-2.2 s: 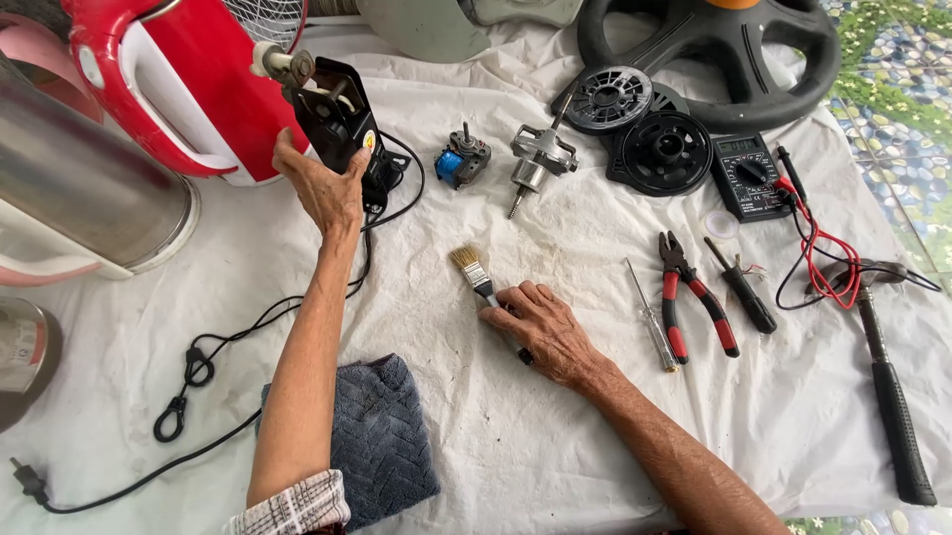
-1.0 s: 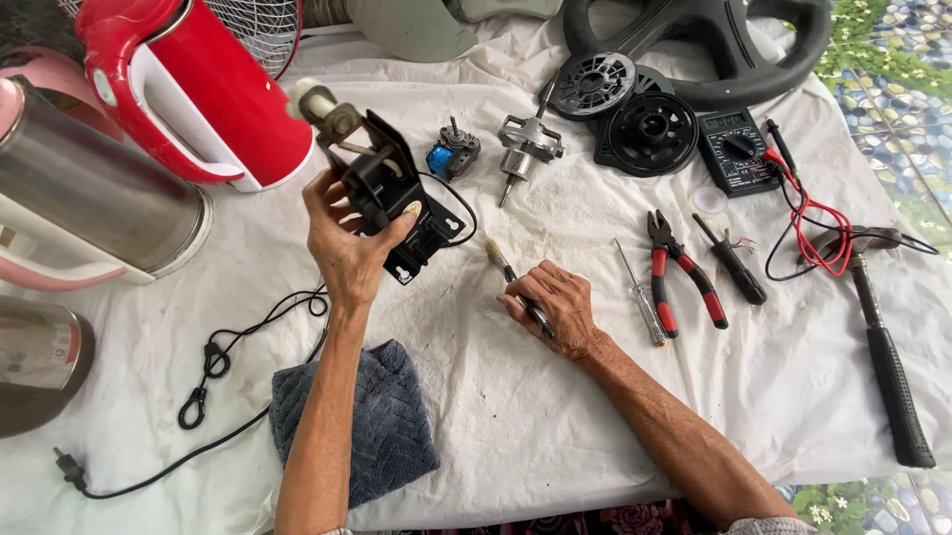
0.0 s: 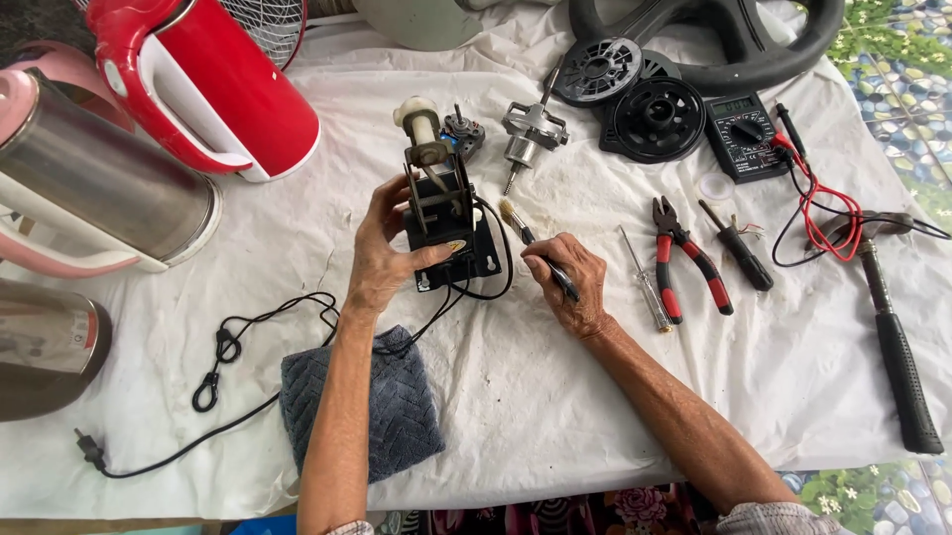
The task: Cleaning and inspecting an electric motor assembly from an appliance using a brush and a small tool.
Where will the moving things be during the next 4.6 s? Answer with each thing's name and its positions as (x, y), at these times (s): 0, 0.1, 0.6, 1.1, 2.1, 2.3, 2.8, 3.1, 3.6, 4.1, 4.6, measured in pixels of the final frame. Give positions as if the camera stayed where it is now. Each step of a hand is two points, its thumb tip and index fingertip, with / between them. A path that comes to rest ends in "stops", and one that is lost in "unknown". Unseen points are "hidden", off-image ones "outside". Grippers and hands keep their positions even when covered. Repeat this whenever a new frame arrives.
black motor bracket assembly with cord: (442, 213) (449, 209) (453, 208) (454, 212) (461, 215) (454, 221) (459, 218) (463, 217) (465, 218) (474, 220) (477, 219)
left hand: (458, 251)/(414, 173) (461, 245)/(422, 171) (465, 240)/(434, 173) (470, 251)/(447, 197) (450, 242)/(448, 193) (451, 246)/(449, 193) (450, 241)/(444, 188) (465, 251)/(450, 192) (476, 257)/(448, 194) (491, 262)/(449, 200) (495, 255)/(449, 199)

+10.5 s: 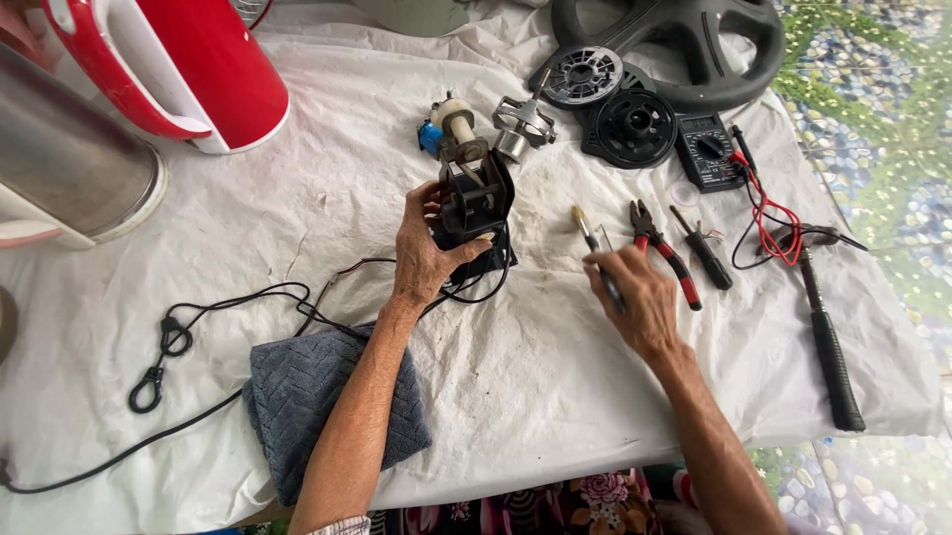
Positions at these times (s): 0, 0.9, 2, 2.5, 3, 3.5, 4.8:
small paintbrush: (598, 257) (616, 266) (604, 278) stops
right hand: (591, 276)/(589, 266) (653, 313)/(605, 280) (503, 187)/(501, 175) (501, 184)/(502, 180) (500, 191)/(499, 176) (503, 192)/(504, 178) (517, 198)/(519, 190)

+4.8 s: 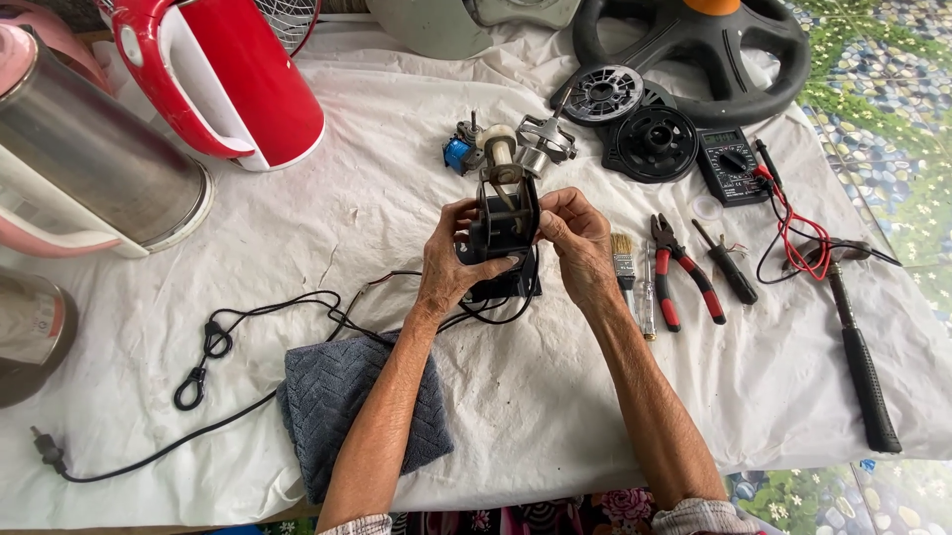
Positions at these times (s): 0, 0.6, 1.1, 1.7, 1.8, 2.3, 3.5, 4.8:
black motor bracket assembly with cord: (504, 226) (516, 237) (515, 242) stops
left hand: (517, 266)/(480, 202) (509, 281)/(486, 209) (509, 284)/(484, 202) (493, 264)/(467, 255) (495, 268)/(461, 254) (489, 268)/(464, 252) (500, 275)/(476, 246) (498, 239)/(487, 234)
right hand: (540, 211)/(542, 203) (575, 206)/(555, 214) (555, 219)/(544, 225) (548, 222)/(537, 229) (548, 222)/(537, 229) (567, 215)/(555, 237) (553, 223)/(545, 240) (555, 214)/(547, 238)

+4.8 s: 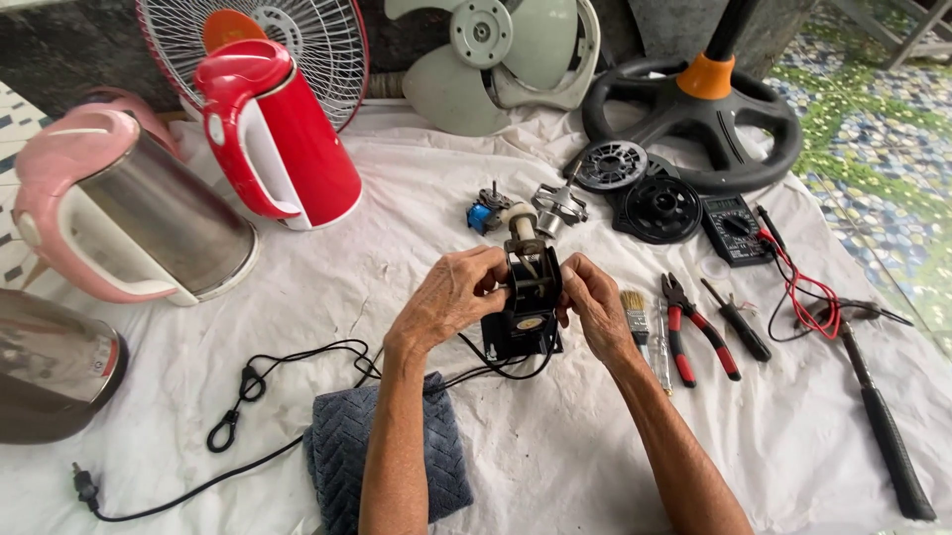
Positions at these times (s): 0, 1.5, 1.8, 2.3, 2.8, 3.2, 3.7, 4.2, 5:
right hand: (567, 271)/(560, 292) (564, 275)/(560, 278) (564, 279)/(563, 273) stops

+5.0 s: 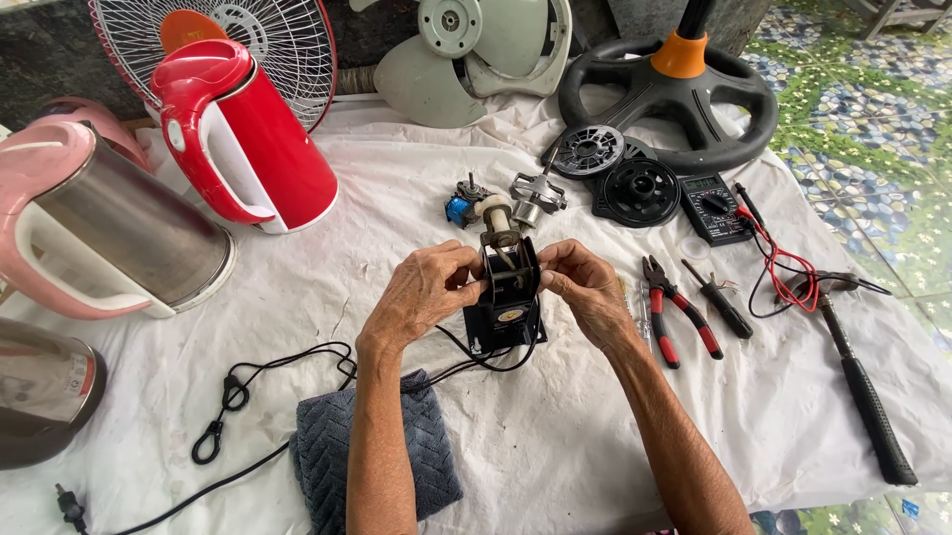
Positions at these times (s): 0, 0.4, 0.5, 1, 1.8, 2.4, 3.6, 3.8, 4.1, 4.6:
small metal nut: hidden hidden hidden hidden hidden hidden (545, 414) (545, 412) (571, 373) hidden
right hand: (538, 273)/(538, 257) (536, 276)/(537, 259) (535, 277)/(538, 258) (536, 274)/(538, 259) (539, 276)/(539, 262) (539, 277)/(540, 259) (577, 344)/(579, 354) (543, 426)/(544, 419) (571, 358)/(566, 357) (547, 270)/(541, 267)

